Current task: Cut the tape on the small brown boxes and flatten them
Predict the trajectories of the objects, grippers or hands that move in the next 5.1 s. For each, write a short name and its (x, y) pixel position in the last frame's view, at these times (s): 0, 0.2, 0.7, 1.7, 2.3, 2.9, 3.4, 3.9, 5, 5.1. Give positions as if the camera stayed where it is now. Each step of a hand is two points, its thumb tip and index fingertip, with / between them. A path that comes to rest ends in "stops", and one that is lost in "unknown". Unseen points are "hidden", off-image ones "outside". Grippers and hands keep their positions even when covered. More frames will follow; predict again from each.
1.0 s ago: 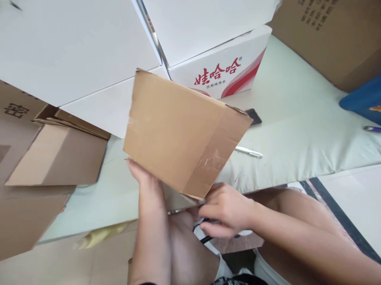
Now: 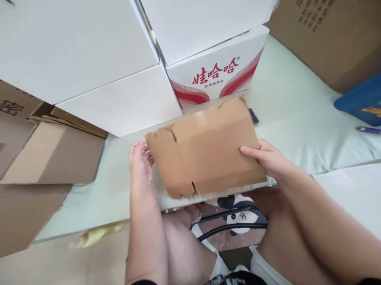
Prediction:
small brown cardboard box: (205, 149) (221, 129) (244, 107) (282, 70) stops
small brown cardboard box: (57, 154) (57, 154) (57, 154) (57, 154) (57, 154) (65, 166) (87, 158) (187, 136) (195, 157) (195, 156)
left hand: (145, 141)/(143, 146) (170, 149)/(161, 146) (166, 143)/(159, 139) (177, 144)/(177, 146) (141, 164)/(143, 160) unknown
right hand: (239, 147)/(233, 147) (249, 136)/(244, 135) unknown

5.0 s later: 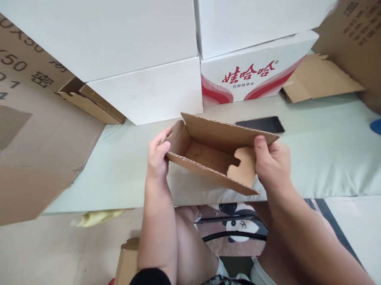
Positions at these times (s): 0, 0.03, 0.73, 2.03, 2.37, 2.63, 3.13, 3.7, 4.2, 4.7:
small brown cardboard box: (214, 156) (215, 155) (210, 164) stops
left hand: (170, 140)/(178, 129) (170, 141)/(179, 129) (177, 134)/(172, 129) (172, 137)/(175, 137) stops
right hand: (254, 134)/(250, 147) (255, 133)/(250, 146) (250, 164)/(226, 149) (224, 193)/(216, 159) (223, 191)/(217, 159) (223, 186)/(217, 160) (222, 186)/(216, 160) (222, 186)/(217, 159) (223, 198)/(216, 160) (225, 193)/(211, 165)

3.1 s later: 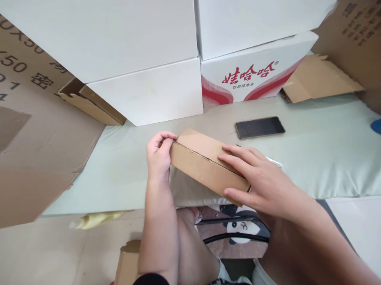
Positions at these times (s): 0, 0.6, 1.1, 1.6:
right hand: (223, 187)/(217, 160) (223, 187)/(218, 160) (224, 200)/(216, 161) (226, 194)/(212, 166)

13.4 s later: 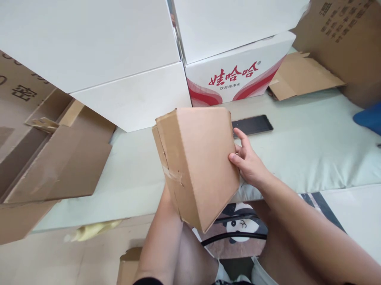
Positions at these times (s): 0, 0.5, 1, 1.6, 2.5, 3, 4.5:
small brown cardboard box: (198, 165) (219, 140) (211, 150) (215, 151) stops
left hand: (174, 135)/(180, 135) (168, 143)/(178, 129) (201, 160)/(199, 140) (213, 160)/(203, 140) (204, 156)/(197, 140) (202, 152)/(193, 137) (202, 152)/(194, 137)
right hand: (227, 154)/(231, 130) (238, 138)/(241, 128) (228, 145)/(231, 133) (235, 141)/(234, 131) (235, 145)/(238, 131) (247, 147)/(250, 141) (236, 151)/(231, 161)

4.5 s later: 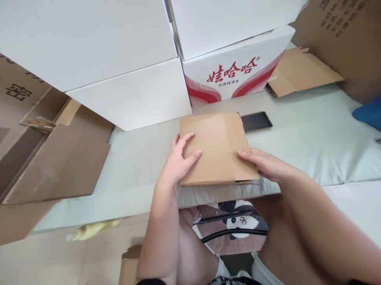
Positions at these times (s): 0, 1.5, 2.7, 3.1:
small brown cardboard box: (215, 149) (220, 165) stops
left hand: (201, 150)/(193, 135) (172, 148)/(171, 136) (206, 194)/(222, 174) (203, 192)/(212, 182)
right hand: (235, 148)/(231, 159) (255, 128)/(252, 128) (254, 130)/(253, 133) (257, 128)/(252, 131)

